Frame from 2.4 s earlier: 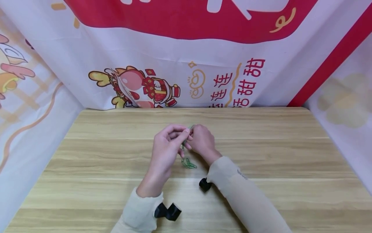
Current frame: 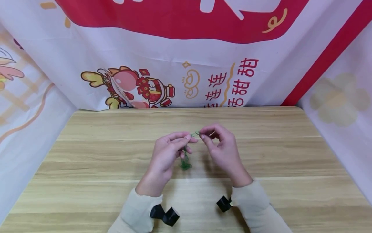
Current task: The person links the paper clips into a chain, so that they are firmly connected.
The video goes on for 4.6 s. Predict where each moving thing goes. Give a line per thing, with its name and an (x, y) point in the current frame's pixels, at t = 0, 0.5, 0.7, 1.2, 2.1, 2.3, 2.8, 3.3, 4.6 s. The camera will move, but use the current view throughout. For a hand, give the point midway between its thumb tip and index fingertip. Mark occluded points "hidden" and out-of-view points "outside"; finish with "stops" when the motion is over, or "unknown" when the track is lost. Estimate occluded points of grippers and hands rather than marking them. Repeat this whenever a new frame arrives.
green paper clip chain: (185, 159) (185, 159) (185, 160) (186, 160) (179, 132) (174, 129) (171, 132) (165, 140) (191, 151)
left hand: (188, 135) (187, 134) (191, 135) (193, 136) (163, 97) (153, 94) (139, 101) (131, 107) (174, 122)
right hand: (198, 134) (200, 134) (202, 133) (199, 135) (185, 161) (189, 158) (199, 153) (202, 155) (212, 134)

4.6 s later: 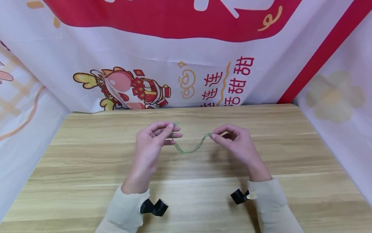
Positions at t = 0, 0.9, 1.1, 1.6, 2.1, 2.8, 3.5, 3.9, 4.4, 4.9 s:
green paper clip chain: (188, 152) (197, 154) (197, 161) (199, 161) (200, 161) (200, 156) (199, 162) (200, 163) (198, 164) (196, 166)
left hand: (170, 124) (190, 131) (190, 132) (191, 133) (192, 133) (192, 133) (193, 135) (193, 139) (192, 141) (190, 146)
right hand: (209, 134) (203, 133) (201, 132) (203, 133) (205, 133) (205, 132) (204, 135) (203, 138) (202, 139) (200, 144)

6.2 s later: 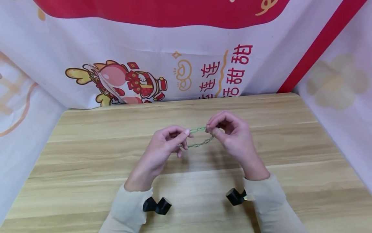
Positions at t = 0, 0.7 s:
green paper clip chain: (196, 145) (195, 167)
left hand: (188, 134) (185, 147)
right hand: (208, 128) (205, 139)

